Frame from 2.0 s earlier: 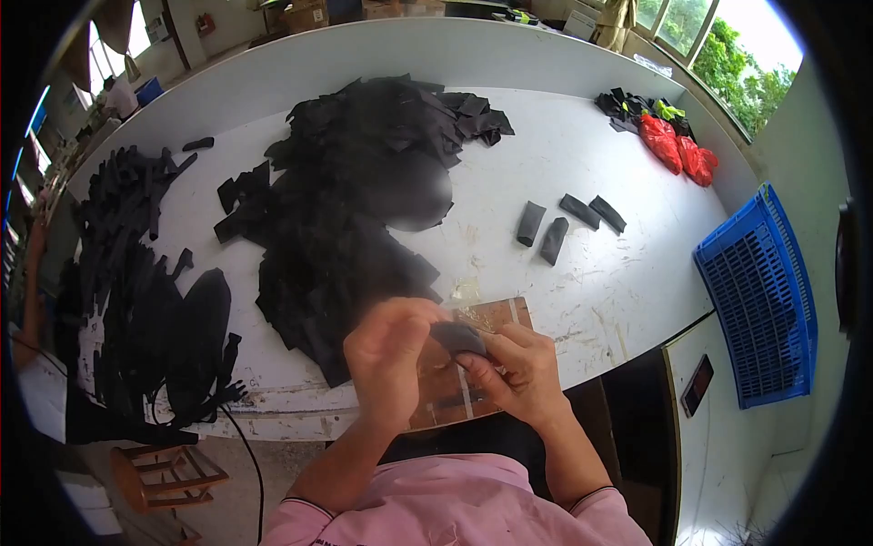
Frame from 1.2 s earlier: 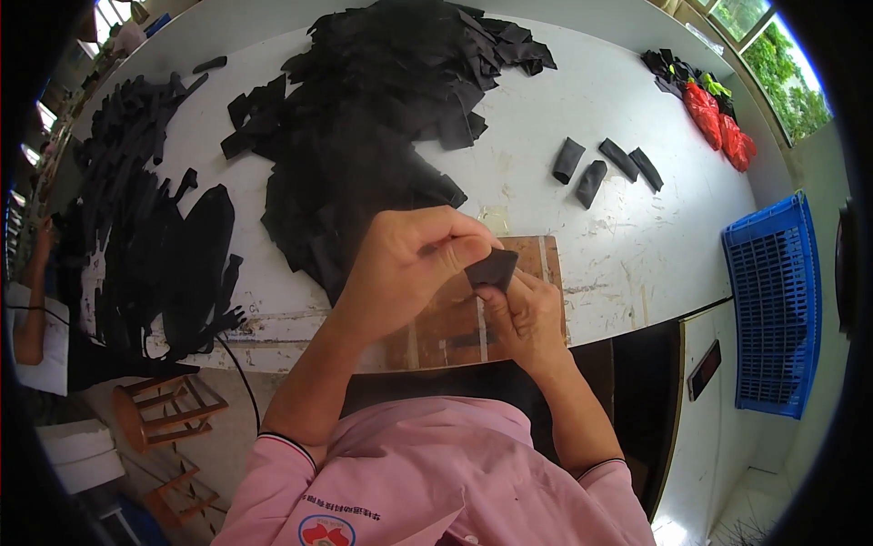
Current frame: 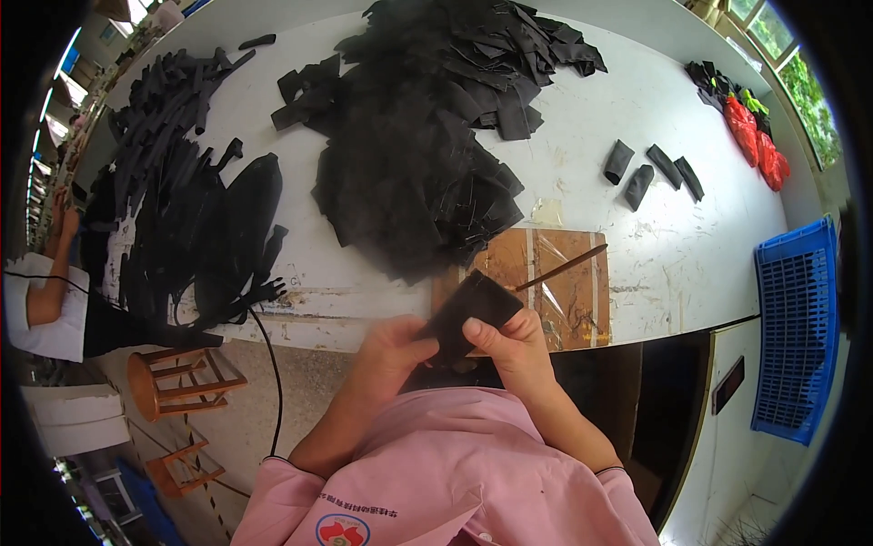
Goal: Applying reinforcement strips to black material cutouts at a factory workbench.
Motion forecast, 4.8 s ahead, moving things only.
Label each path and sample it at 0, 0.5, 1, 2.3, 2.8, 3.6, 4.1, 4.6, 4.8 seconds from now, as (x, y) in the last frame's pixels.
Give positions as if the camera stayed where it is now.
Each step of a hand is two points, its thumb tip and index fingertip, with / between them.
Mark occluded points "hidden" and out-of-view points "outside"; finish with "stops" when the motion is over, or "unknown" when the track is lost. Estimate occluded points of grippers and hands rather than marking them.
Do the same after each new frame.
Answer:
black fabric sleeve piece: (471, 313) (493, 357) (493, 336) (493, 295) (502, 322) (491, 323) (490, 324) (488, 356) (498, 356)
left hand: (435, 349)/(435, 338) (441, 317)/(461, 297) (467, 341)/(465, 340) (492, 322)/(490, 303) (494, 325)/(503, 300) (485, 321)/(493, 308) (479, 318)/(473, 309) (470, 349)/(491, 322) (482, 347)/(497, 320)
right hand: (467, 323)/(457, 314) (482, 359)/(483, 349) (489, 338)/(506, 315) (516, 301)/(508, 304) (518, 311)/(516, 313) (499, 314)/(497, 319) (505, 310)/(508, 321) (499, 326)/(486, 312) (500, 324)/(486, 311)

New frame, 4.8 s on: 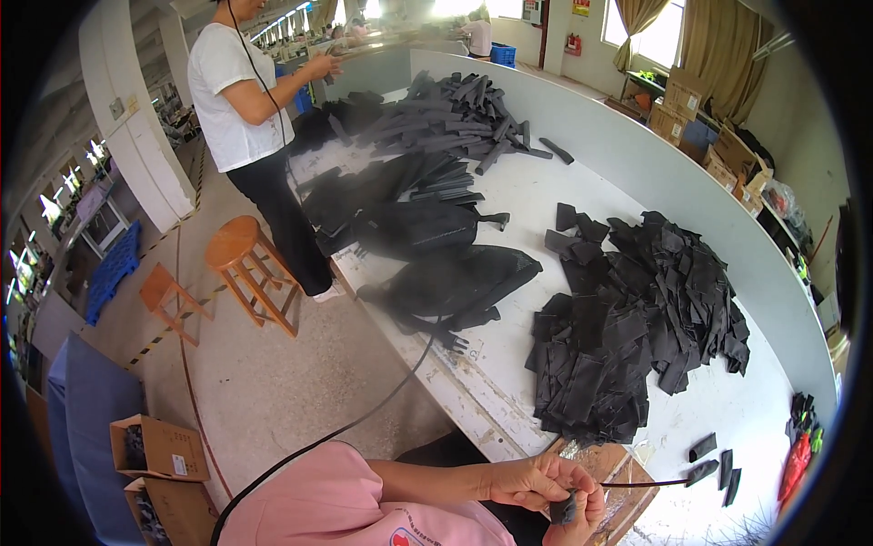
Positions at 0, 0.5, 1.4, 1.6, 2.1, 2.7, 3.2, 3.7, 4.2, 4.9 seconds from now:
black fabric sleeve piece: (563, 509) (556, 518) (546, 509) (546, 507) (541, 506) (591, 515) (656, 489) (671, 471) (650, 494) (649, 493)
left hand: (569, 496)/(590, 487) (546, 512)/(583, 505) (555, 495)/(572, 492) (556, 493)/(569, 491) (552, 491)/(562, 491) (605, 493)/(614, 498) (652, 471)/(659, 467) (664, 451)/(670, 446) (642, 481)/(649, 477) (647, 481)/(661, 475)
right hand: (578, 493)/(575, 479) (565, 502)/(569, 485) (566, 490)/(559, 489) (567, 485)/(558, 489) (564, 484)/(553, 497) (611, 508)/(601, 515) (654, 486)/(648, 485) (665, 470)/(669, 466) (637, 492)/(642, 471) (674, 493)/(658, 485)

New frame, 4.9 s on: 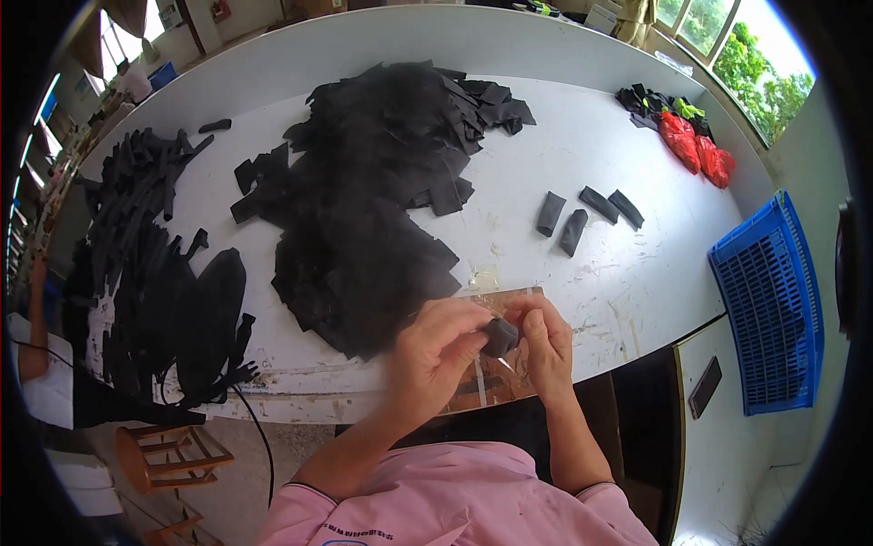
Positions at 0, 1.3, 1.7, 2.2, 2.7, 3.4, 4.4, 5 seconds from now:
black fabric sleeve piece: (499, 337) (502, 333) (479, 323) (507, 317) (505, 302) (596, 401) hidden hidden
black fabric sleeve piece: hidden hidden hidden hidden hidden (352, 299) (347, 299) (411, 367)
left hand: (478, 334)/(485, 317) (494, 332)/(498, 320) (454, 312)/(469, 301) (514, 317)/(523, 306) (509, 309)/(515, 295) (326, 302)/(323, 292) (320, 277)/(310, 281) (370, 377)/(371, 364)
right hand: (530, 311)/(511, 312) (477, 348)/(482, 344) (471, 344)/(478, 338) (490, 328)/(498, 328) (486, 327)/(489, 308) (575, 416)/(562, 430) (455, 424)/(462, 423) (410, 365)/(407, 364)

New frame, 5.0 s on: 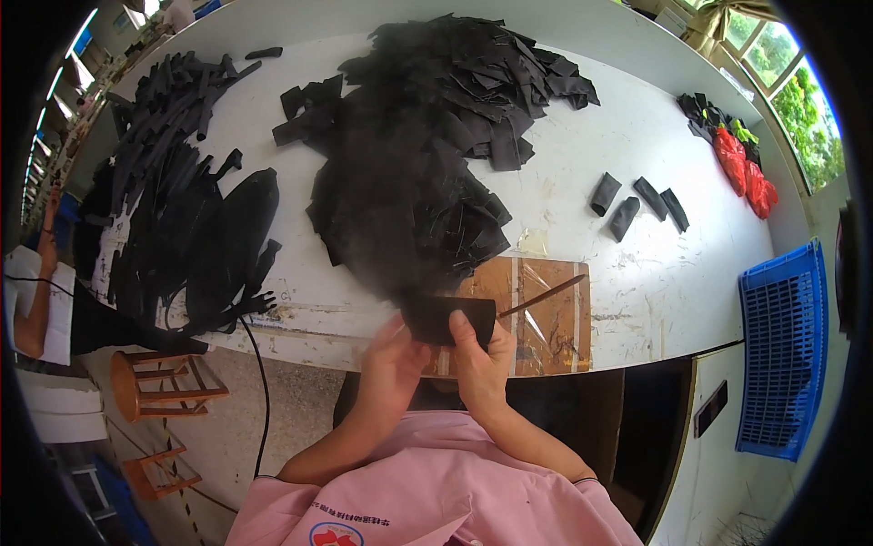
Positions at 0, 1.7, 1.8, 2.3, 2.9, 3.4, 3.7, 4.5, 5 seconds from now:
black fabric sleeve piece: (450, 321) (486, 326) (483, 328) (479, 319) (499, 323) (496, 317) (482, 314) (529, 363) (609, 332)
left hand: (404, 325)/(407, 310) (462, 333)/(457, 324) (465, 337)/(461, 326) (460, 316)/(456, 305) (470, 362)/(485, 317) (469, 326)/(469, 315) (465, 320)/(463, 313) (511, 357)/(519, 337) (570, 346)/(602, 299)
right hand: (454, 317)/(448, 316) (491, 333)/(492, 330) (491, 332)/(493, 332) (478, 320)/(473, 325) (497, 326)/(484, 309) (496, 319)/(491, 326) (489, 311)/(480, 312) (536, 341)/(518, 340) (620, 309)/(612, 316)

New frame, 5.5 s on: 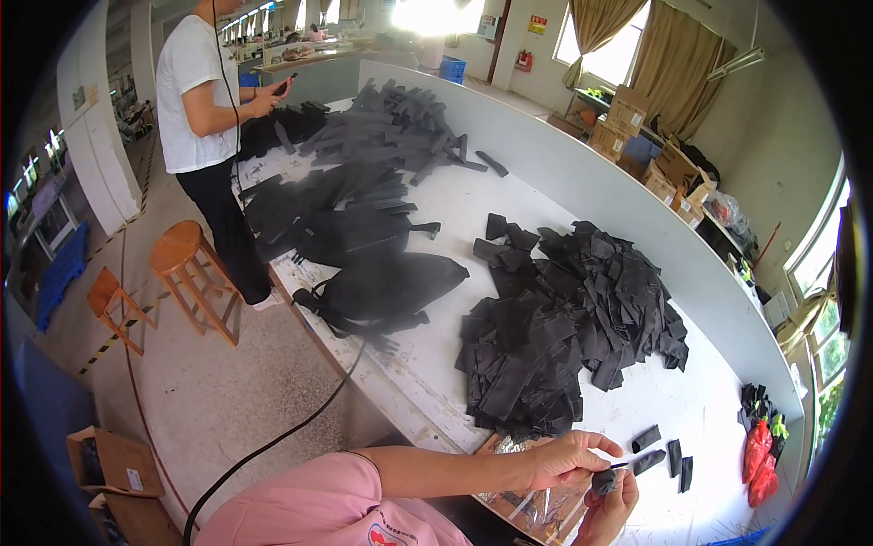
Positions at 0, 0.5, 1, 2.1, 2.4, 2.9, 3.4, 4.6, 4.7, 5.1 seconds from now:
black fabric sleeve piece: (604, 480) (617, 468) (617, 452) (602, 472) (602, 472) (606, 480) (592, 468) (591, 470) (600, 478) (606, 458)
left hand: (609, 461)/(620, 454) (618, 449)/(628, 442) (605, 431)/(616, 426) (596, 451)/(601, 453) (591, 454)/(598, 455) (604, 478)/(613, 467) (590, 469)/(600, 464) (601, 476)/(614, 461) (612, 485)/(626, 467) (615, 433)/(624, 437)
right hand: (620, 472)/(611, 471) (639, 456)/(626, 466) (619, 449)/(613, 450) (591, 471)/(592, 468) (595, 468)/(592, 470) (619, 480)/(606, 472) (579, 476)/(579, 476) (556, 477)/(558, 481) (567, 480)/(565, 483) (591, 477)/(586, 481)

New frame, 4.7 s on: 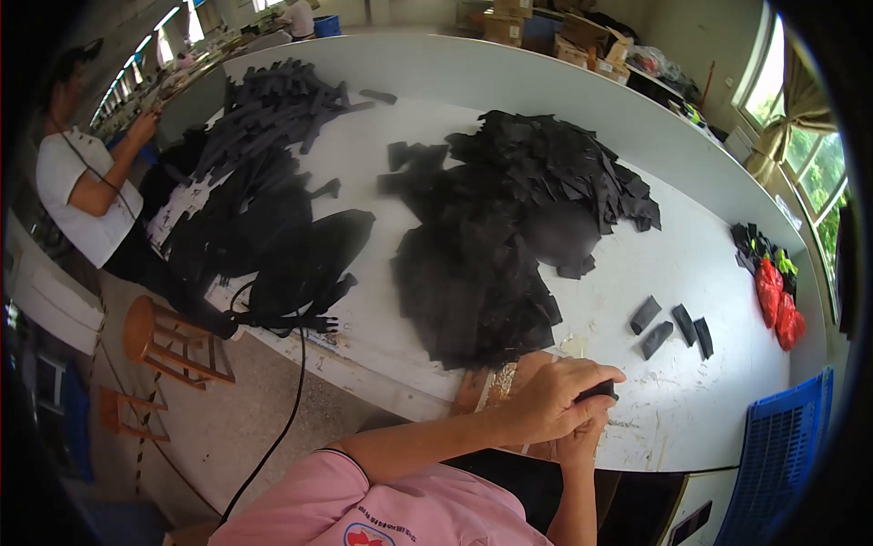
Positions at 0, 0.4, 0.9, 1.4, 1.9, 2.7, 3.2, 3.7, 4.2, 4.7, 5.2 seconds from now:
black fabric sleeve piece: (597, 392) (593, 370) (601, 394) (667, 473) hidden hidden hidden hidden hidden hidden hidden
black fabric sleeve piece: hidden hidden hidden hidden hidden (471, 439) (469, 442) (490, 399) (486, 396) (493, 409) (512, 391)
left hand: (609, 404)/(619, 377) (587, 345)/(602, 344) (604, 387)/(609, 378) (464, 276)/(455, 257) (434, 250)/(429, 256) (461, 404)/(466, 407) (458, 417)/(465, 422) (483, 402)/(481, 392) (476, 402)/(483, 385) (477, 416)/(494, 393) (502, 403)/(501, 394)
right hand: (565, 399)/(565, 402) (587, 392)/(586, 396) (585, 402)/(581, 411) (650, 478)/(624, 489) (551, 510)/(548, 514) (485, 425)/(487, 420) (480, 429)/(476, 424) (482, 407)/(494, 401) (495, 400)/(498, 396) (497, 398)/(492, 387) (526, 402)/(526, 399)

